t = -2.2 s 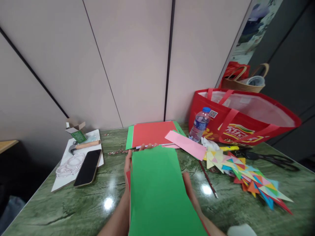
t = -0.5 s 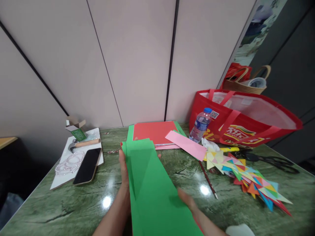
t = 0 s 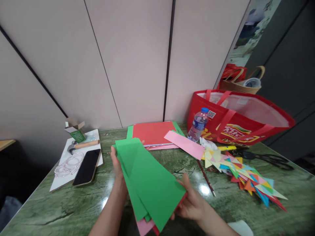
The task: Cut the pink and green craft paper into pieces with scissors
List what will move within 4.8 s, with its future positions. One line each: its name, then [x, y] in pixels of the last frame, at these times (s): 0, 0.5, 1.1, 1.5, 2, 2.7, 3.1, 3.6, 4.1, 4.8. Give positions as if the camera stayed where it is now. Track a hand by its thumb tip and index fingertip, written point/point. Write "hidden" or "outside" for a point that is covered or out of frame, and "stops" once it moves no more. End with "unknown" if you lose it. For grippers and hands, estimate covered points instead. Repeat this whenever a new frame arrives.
stack of green, red and pink paper: [149, 184] [149, 169] [164, 154] [159, 155] [160, 156] [158, 155] [157, 155] [159, 157] stops
left hand: [115, 147]/[137, 141] [114, 154]/[119, 137] [147, 155]/[143, 144] [143, 152]/[138, 149] [147, 155]/[139, 145] [146, 155]/[140, 147] [146, 154]/[138, 144] [144, 157]/[144, 148] [146, 157]/[145, 145] [144, 156]/[145, 147]
right hand: [182, 177]/[167, 191] [172, 173]/[163, 171] [180, 158]/[181, 153] [176, 161]/[178, 155] [176, 157]/[182, 147] [173, 158]/[177, 148] [174, 157]/[178, 148] [178, 148]/[177, 154] [182, 148]/[179, 152] [174, 161]/[172, 153]

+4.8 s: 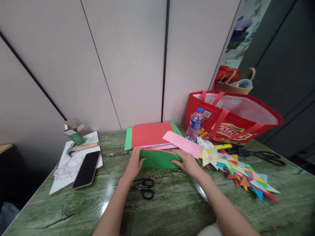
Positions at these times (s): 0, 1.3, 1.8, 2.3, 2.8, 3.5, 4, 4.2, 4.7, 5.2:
stack of green, red and pink paper: [159, 159] [159, 156] [158, 165] [161, 167] [157, 165] [158, 157] stops
green paper sheet: hidden hidden hidden hidden hidden [157, 166] [156, 170] [156, 169] [154, 162] [155, 154]
small black-handled scissors: [143, 187] [133, 187] [119, 165] [123, 168] stops
dark red pencil: [204, 176] [204, 176] [204, 176] [200, 167] [182, 160] [198, 164] stops
left hand: [143, 157]/[144, 148] [145, 202]/[153, 181] [131, 168]/[138, 163] [152, 181]/[150, 166] [145, 162]/[142, 157] [147, 160]/[146, 161] [146, 160]/[143, 161] [146, 159]/[143, 160] [144, 152]/[143, 155] [145, 153]/[152, 152]
right hand: [173, 161]/[171, 153] [164, 168]/[166, 166] [162, 177]/[162, 174] [208, 176]/[203, 173] [190, 167]/[185, 166] [165, 167]/[161, 156] [166, 171]/[161, 159] [166, 170]/[161, 159] [166, 162]/[159, 157] [166, 150]/[169, 153]

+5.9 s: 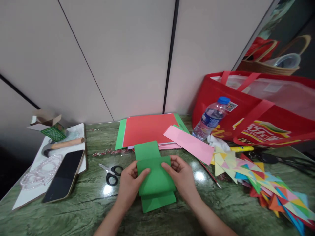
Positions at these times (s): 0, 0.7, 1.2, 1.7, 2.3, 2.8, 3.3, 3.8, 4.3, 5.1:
green paper sheet: [156, 176] [154, 177] [154, 178] [154, 178] [154, 177] [155, 177] [155, 177] [155, 178] [155, 177] [155, 185]
left hand: [150, 169]/[148, 164] [142, 164]/[141, 156] [142, 165]/[141, 159] [142, 165]/[140, 160] [141, 165]/[139, 160] [142, 165]/[138, 160] [143, 165]/[139, 159] [143, 166]/[140, 159] [143, 165]/[141, 160] [148, 168]/[147, 166]

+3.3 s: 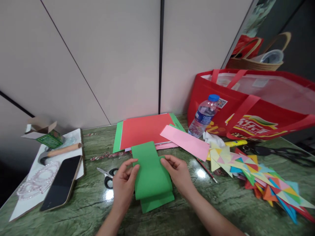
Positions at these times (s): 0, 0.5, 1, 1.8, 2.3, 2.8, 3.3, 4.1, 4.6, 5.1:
green paper sheet: [152, 178] [152, 178] [152, 178] [153, 185] [153, 202] [150, 186] [150, 170] stops
left hand: [140, 166]/[137, 161] [140, 167]/[137, 161] [140, 167]/[138, 161] [145, 169]/[144, 167] [150, 178]/[151, 176] [127, 156]/[139, 158] [149, 174]/[147, 161] [148, 174]/[147, 163] stops
right hand: [160, 160]/[158, 161] [161, 161]/[159, 162] [161, 161]/[160, 163] [159, 166]/[159, 162] [161, 183]/[155, 185] [160, 176]/[156, 173] [161, 167]/[158, 161] [161, 175]/[157, 161] stops

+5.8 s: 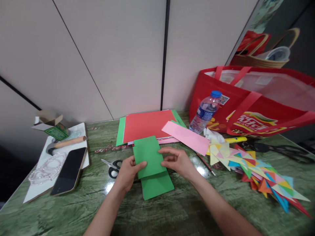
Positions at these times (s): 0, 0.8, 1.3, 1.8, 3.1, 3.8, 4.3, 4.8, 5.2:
left hand: [149, 163]/[148, 156] [149, 163]/[148, 156] [147, 160]/[146, 153] [147, 161]/[145, 155] [150, 162]/[147, 157] [150, 163]/[148, 157] [150, 163]/[148, 156] [152, 163]/[149, 156] [154, 166]/[151, 158]
right hand: [161, 164]/[158, 154] [162, 164]/[158, 153] [161, 166]/[156, 155] [160, 166]/[156, 156] [159, 157]/[161, 159] [159, 156]/[161, 160] stops

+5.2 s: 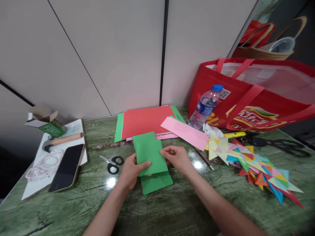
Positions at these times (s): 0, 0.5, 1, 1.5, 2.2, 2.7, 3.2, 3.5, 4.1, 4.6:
left hand: [153, 162]/[149, 154] [153, 162]/[149, 155] [153, 162]/[149, 156] [153, 162]/[149, 157] [154, 162]/[150, 157] [148, 158]/[148, 158] [143, 156]/[140, 160] [141, 154]/[142, 155] [138, 152]/[135, 161] [144, 154]/[145, 164]

